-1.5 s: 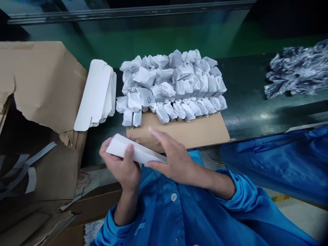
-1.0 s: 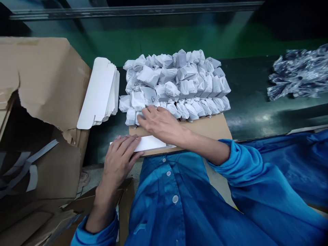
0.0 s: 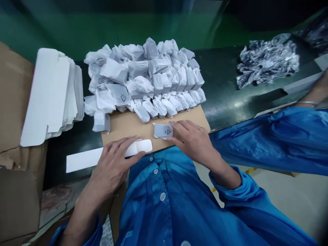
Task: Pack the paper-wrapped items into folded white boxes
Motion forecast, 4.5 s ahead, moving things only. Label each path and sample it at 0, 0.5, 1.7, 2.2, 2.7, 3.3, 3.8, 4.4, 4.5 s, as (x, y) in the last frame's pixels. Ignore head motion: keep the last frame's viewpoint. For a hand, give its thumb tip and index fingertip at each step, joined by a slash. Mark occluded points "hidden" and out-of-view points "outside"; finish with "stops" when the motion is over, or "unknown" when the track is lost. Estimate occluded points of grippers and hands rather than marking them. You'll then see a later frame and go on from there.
white folding box: (105, 156) (111, 151) (233, 94) (233, 94) (233, 94) hidden hidden hidden hidden
white folding box: (45, 96) (45, 96) (42, 84) (128, 116) (150, 145) (153, 154) (134, 155) (137, 166) (136, 165)
paper-wrapped item: (163, 131) (153, 145) hidden hidden hidden hidden hidden hidden hidden
left hand: (128, 157)/(144, 152) (135, 155)/(144, 156) (61, 111)/(58, 106) (135, 164)/(93, 154) (124, 149)/(126, 143) (126, 151)/(128, 148) (148, 151)/(120, 134) (146, 156)/(134, 144) (146, 156)/(128, 141)
right hand: (166, 135)/(166, 121) (157, 150)/(151, 140) (225, 69)/(232, 57) (129, 130)/(126, 123) (156, 156)/(149, 133) (166, 152)/(157, 140) (142, 169)/(135, 137) (133, 147)/(137, 141) (131, 151)/(134, 141)

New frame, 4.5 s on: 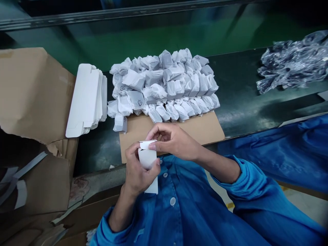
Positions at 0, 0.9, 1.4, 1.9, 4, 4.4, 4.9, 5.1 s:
white folding box: (149, 164) (144, 162) (106, 165) (245, 100) stops
white folding box: (83, 100) (83, 100) (83, 100) (83, 100) (80, 91) (141, 109) (156, 149) (158, 154)
paper-wrapped item: (120, 123) (120, 123) (109, 111) (177, 136) hidden hidden hidden hidden
left hand: (158, 157)/(142, 142) (152, 158)/(137, 137) (80, 158)/(82, 157) (133, 144)/(121, 128) (94, 113)/(91, 109) (141, 151)/(130, 136) (134, 148)/(137, 148) (140, 157)/(142, 150)
right hand: (146, 150)/(148, 142) (145, 154)/(137, 151) (108, 127)/(109, 129) (176, 141)/(177, 124) (223, 89)/(221, 75) (135, 126)/(133, 116) (166, 157)/(159, 135) (169, 162)/(161, 140)

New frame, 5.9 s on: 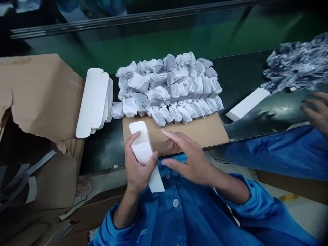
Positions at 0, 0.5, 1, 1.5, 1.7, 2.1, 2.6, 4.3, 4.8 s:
white folding box: (146, 156) (156, 166) (156, 166) (155, 166) (152, 165) (136, 144) (128, 150) (144, 146) (245, 106)
paper-wrapped item: (159, 118) (159, 118) (159, 118) (159, 118) (159, 118) (159, 118) (148, 127) hidden hidden
left hand: (159, 151)/(139, 135) (163, 159)/(154, 148) (165, 159)/(153, 137) (161, 162)/(152, 146) (155, 154)/(141, 142) (142, 149)/(127, 133) (146, 157)/(149, 142) (145, 149)/(144, 137) (96, 118)/(98, 114)
right hand: (156, 167)/(152, 142) (157, 140)/(160, 143) (157, 151)/(151, 151) (155, 161)/(147, 157) (152, 167)/(142, 149) (153, 148)/(148, 141) (156, 127)/(150, 124) (175, 134)/(171, 123) (228, 91)/(233, 83)

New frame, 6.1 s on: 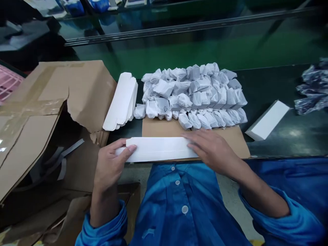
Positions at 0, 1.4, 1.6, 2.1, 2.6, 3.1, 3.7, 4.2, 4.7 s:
white folding box: (160, 149) (178, 159) (175, 162) (178, 161) (177, 166) (159, 151) (160, 147) (156, 148) (156, 147)
paper-wrapped item: (197, 98) (197, 98) (197, 98) (197, 98) (197, 98) (197, 98) (196, 99) (204, 142) (189, 150)
left hand: (135, 144)/(134, 145) (180, 155)/(167, 136) (182, 161)/(175, 147) (183, 160)/(165, 137) (178, 162)/(177, 141) (149, 140)/(136, 132) (167, 156)/(169, 139) (175, 156)/(187, 155) (176, 157)/(181, 161)
right hand: (186, 147)/(179, 136) (182, 163)/(176, 143) (190, 144)/(181, 143) (179, 152)/(176, 147) (179, 160)/(172, 153) (169, 162)/(165, 144) (192, 105)/(193, 96) (205, 148)/(207, 135) (193, 156)/(188, 145)

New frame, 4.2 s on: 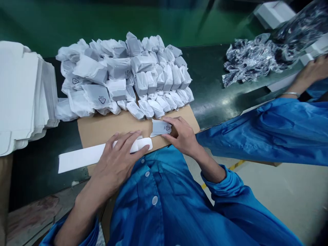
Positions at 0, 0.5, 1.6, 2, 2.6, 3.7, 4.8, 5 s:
white folding box: (102, 154) (99, 155) (130, 142) (214, 93) (214, 93) (214, 93) hidden hidden
white folding box: (14, 96) (14, 96) (14, 96) (11, 87) (135, 155) (140, 153) (133, 166) (132, 162)
paper-wrapped item: (161, 128) (146, 142) hidden hidden hidden hidden hidden hidden
left hand: (133, 153)/(146, 147) (132, 154)/(139, 157) (108, 146)/(81, 129) (25, 121)/(23, 112) (95, 166)/(83, 149) (111, 150)/(115, 146) (146, 161)/(139, 149) (145, 158)/(124, 138)
right hand: (163, 134)/(162, 120) (150, 147)/(142, 138) (150, 128)/(149, 111) (219, 71)/(217, 58) (151, 157)/(143, 149) (150, 150)/(138, 140) (132, 138)/(134, 137) (131, 136)/(135, 137)

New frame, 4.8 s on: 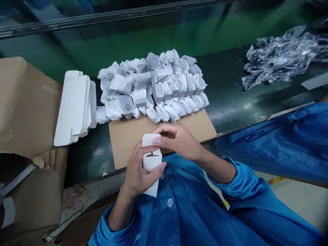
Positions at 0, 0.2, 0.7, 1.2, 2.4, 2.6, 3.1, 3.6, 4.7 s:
white folding box: (152, 163) (150, 159) (151, 158) (146, 163) (143, 164) (131, 160) (143, 151) (125, 150) (122, 151)
paper-wrapped item: (153, 115) (153, 115) (153, 115) (153, 115) (153, 115) (153, 115) (153, 115) (164, 129) (156, 143)
left hand: (163, 160)/(157, 148) (162, 158)/(145, 138) (161, 163)/(147, 145) (158, 161)/(139, 142) (155, 162)/(131, 140) (148, 159)/(117, 142) (138, 156)/(134, 139) (149, 157)/(149, 139) (145, 155)/(154, 157)
right hand: (152, 138)/(153, 138) (151, 136)/(153, 138) (152, 143)/(152, 136) (150, 151)/(148, 144) (148, 162)/(139, 159) (150, 173)/(147, 138) (148, 131)/(149, 127) (170, 130)/(161, 131) (161, 149)/(154, 141)

